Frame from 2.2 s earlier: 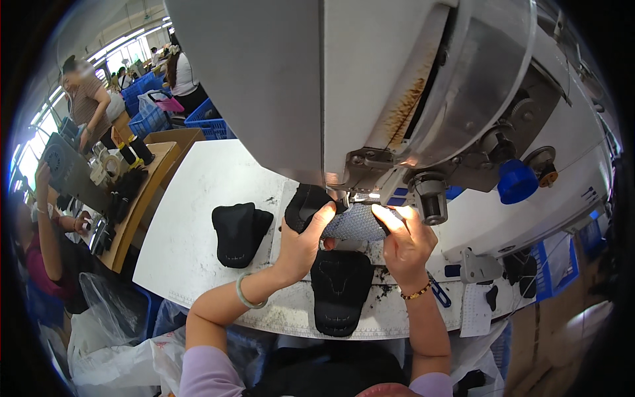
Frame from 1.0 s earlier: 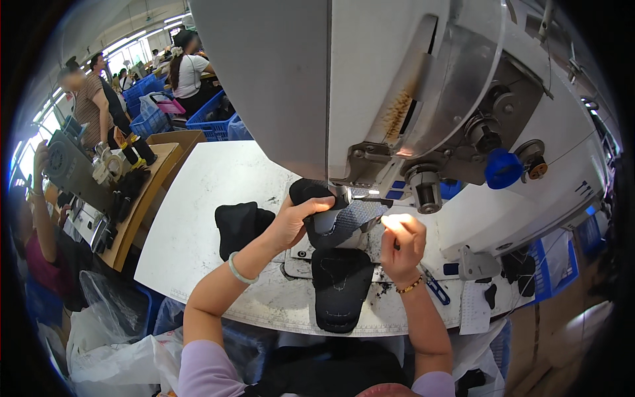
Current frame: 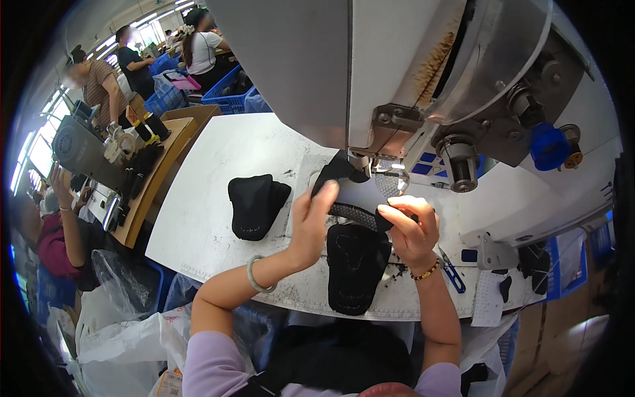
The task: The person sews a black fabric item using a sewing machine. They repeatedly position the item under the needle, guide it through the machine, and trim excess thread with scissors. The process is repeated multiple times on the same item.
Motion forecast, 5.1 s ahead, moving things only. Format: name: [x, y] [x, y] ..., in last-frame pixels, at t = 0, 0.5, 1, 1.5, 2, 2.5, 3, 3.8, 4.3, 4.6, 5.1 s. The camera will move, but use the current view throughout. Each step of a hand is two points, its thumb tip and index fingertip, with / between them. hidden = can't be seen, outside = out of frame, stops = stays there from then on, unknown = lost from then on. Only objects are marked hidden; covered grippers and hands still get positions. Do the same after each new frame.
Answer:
black mesh shoe tongue: [353, 197] [362, 192] [369, 200] [360, 192] [362, 187] [372, 186] [372, 185] [372, 199] [371, 202] [369, 199] [363, 190]
left hand: [329, 184]/[343, 193] [357, 211]/[371, 198] [354, 213]/[369, 197] [347, 194]/[358, 180] [346, 183]/[353, 177] [340, 194]/[361, 182] [347, 199]/[362, 188] [346, 215]/[366, 189] [347, 214]/[370, 184] [345, 205]/[364, 182] [343, 190]/[355, 174]
right hand: [386, 213]/[378, 209] [392, 209]/[391, 203] [397, 217]/[394, 212] [380, 212]/[373, 201] [375, 203]/[379, 189] [373, 211]/[378, 199] [375, 203]/[379, 191] [366, 225]/[374, 214] [383, 224]/[381, 214] [383, 217]/[377, 206] [380, 208]/[380, 197]

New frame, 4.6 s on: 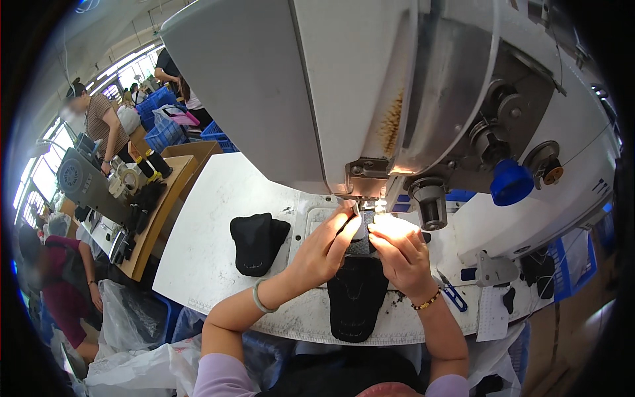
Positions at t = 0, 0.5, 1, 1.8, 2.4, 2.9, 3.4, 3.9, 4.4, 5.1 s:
black mesh shoe tongue: [361, 232] [355, 225] [353, 221] [363, 222] [337, 240] [344, 243] [362, 244] [359, 240] [352, 234] [347, 220]
left hand: [339, 239]/[355, 217] [337, 225]/[347, 210] [327, 226]/[342, 211] [346, 246]/[350, 220] [334, 222]/[346, 203] [338, 227]/[344, 212] [358, 237]/[360, 231] [355, 225]/[352, 214] [340, 212]/[348, 209] [329, 198]/[336, 195]
right hand: [376, 248]/[369, 238] [373, 240]/[371, 230] [366, 240]/[365, 228] [372, 235]/[374, 221] [361, 254]/[353, 242] [374, 254]/[365, 244] [386, 246]/[384, 235] [398, 240]/[383, 230] [385, 247]/[371, 235] [413, 231]/[403, 221]

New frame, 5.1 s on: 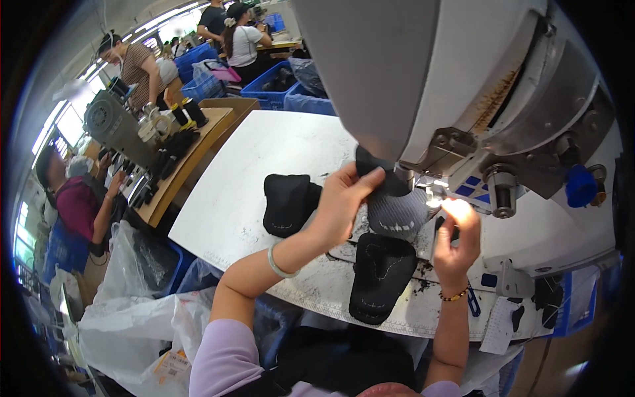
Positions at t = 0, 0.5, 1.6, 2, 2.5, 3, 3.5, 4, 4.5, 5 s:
black mesh shoe tongue: [392, 197] [283, 201] stops
black mesh shoe tongue: [381, 276] [381, 276] [388, 261] [393, 259] [390, 257] [388, 254] [388, 254] [388, 249] [389, 224] [405, 216]
small black T-shaped patch: hidden [447, 233] [444, 229] [430, 269] [391, 243] [391, 238] [389, 237] [377, 222] [378, 199] [392, 196]
left hand: [377, 171]/[384, 169] [275, 188]/[273, 187] [371, 241]/[372, 231] [379, 238]/[391, 233] [390, 241]/[397, 237] [389, 237]/[394, 237] [387, 232]/[393, 233] [373, 217]/[378, 215] [370, 185]/[382, 184] [390, 173]/[398, 178]
right hand: [451, 222]/[446, 210] [468, 206]/[471, 195] [447, 234]/[459, 227] [439, 268]/[442, 256] [407, 243]/[422, 238] [405, 237]/[425, 234] [409, 238]/[429, 229] [400, 259]/[383, 249] [388, 241]/[386, 216] [404, 231]/[407, 202]

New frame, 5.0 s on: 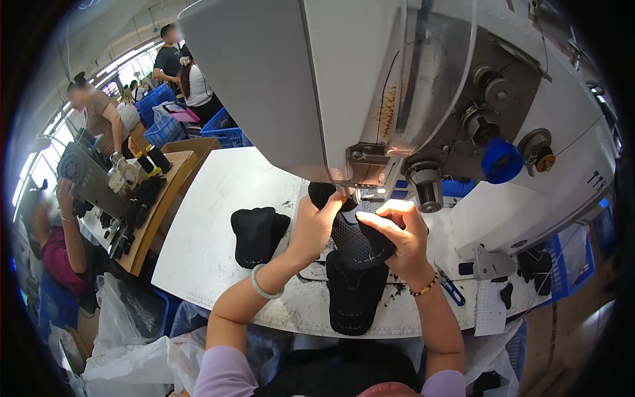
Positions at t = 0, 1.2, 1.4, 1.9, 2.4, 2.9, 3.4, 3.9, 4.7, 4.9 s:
small black T-shaped patch: [346, 211] hidden hidden hidden hidden [323, 211] [327, 217] [332, 223] [349, 222] [345, 222]
left hand: [341, 191]/[351, 194] [346, 207]/[348, 203] [341, 200]/[347, 193] [339, 201]/[346, 191] [340, 205]/[347, 198] [345, 204]/[348, 203] [345, 206]/[348, 209] [334, 204]/[339, 195] [350, 215]/[351, 207] [299, 229]/[300, 219]
right hand: [366, 241]/[360, 214] [372, 242]/[365, 219] [378, 241]/[362, 216] [384, 236]/[371, 224] [399, 232]/[383, 214] [398, 218]/[396, 207] [400, 211]/[395, 189] [402, 219]/[399, 212] [375, 240]/[369, 232] [369, 243]/[362, 237]

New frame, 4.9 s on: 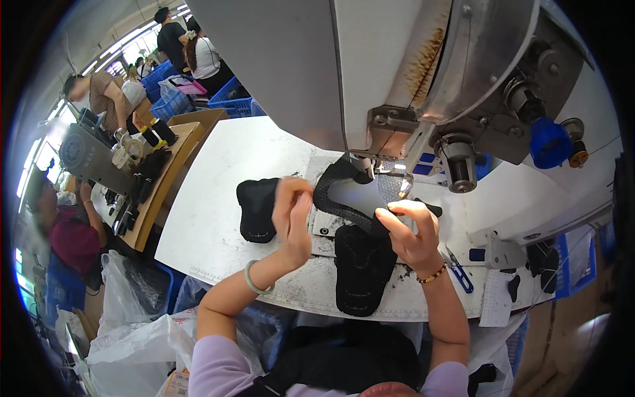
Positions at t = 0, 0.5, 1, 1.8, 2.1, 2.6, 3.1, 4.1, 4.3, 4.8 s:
black mesh shoe tongue: [359, 197] [370, 196] [373, 200] [370, 190] [365, 189] [376, 188] [375, 186] [374, 199] stops
small black T-shaped patch: [357, 197] [376, 205] [379, 203] hidden hidden hidden hidden hidden hidden hidden
left hand: [308, 202]/[309, 192] [359, 218]/[372, 204] [361, 217]/[372, 202] [352, 186]/[357, 179] [350, 186]/[358, 177] [346, 194]/[364, 185] [348, 197]/[365, 186] [345, 218]/[368, 190] [349, 221]/[368, 191] [346, 208]/[366, 184]
right hand: [382, 221]/[375, 213] [397, 213]/[395, 206] [398, 221]/[392, 207] [385, 210]/[380, 194] [381, 203]/[383, 191] [377, 210]/[381, 195] [381, 207]/[383, 193] [373, 227]/[377, 217] [380, 232]/[379, 223] [385, 223]/[383, 212]

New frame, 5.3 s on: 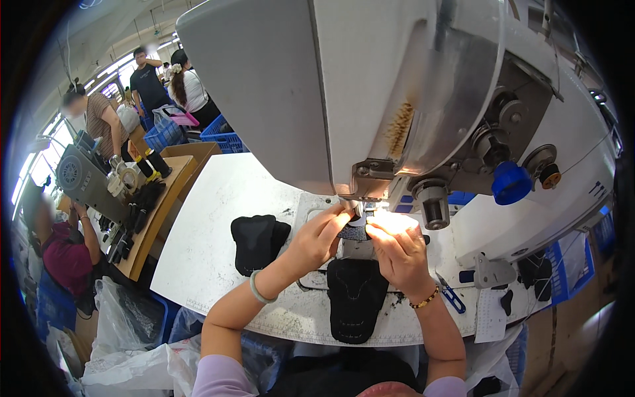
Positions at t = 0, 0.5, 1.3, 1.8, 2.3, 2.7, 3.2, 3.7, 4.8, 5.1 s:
black mesh shoe tongue: [355, 228] [355, 224] [363, 223] [336, 237] [345, 243] [358, 245] [363, 246] [357, 241] [321, 210] [246, 237]
left hand: [338, 228]/[349, 211] [327, 224]/[344, 212] [344, 245]/[351, 221] [337, 218]/[347, 207] [341, 229]/[346, 217] [355, 238]/[357, 228] [364, 236]/[364, 229] [348, 219]/[352, 212] [300, 190]/[303, 185] [235, 219]/[232, 217]
right hand: [372, 241]/[369, 230] [368, 240]/[370, 225] [369, 236]/[371, 222] [367, 250]/[366, 237] [369, 257]/[362, 248] [373, 266]/[374, 244] [385, 251]/[383, 238] [393, 252]/[375, 235] [421, 220]/[423, 211] [441, 201]/[444, 192]

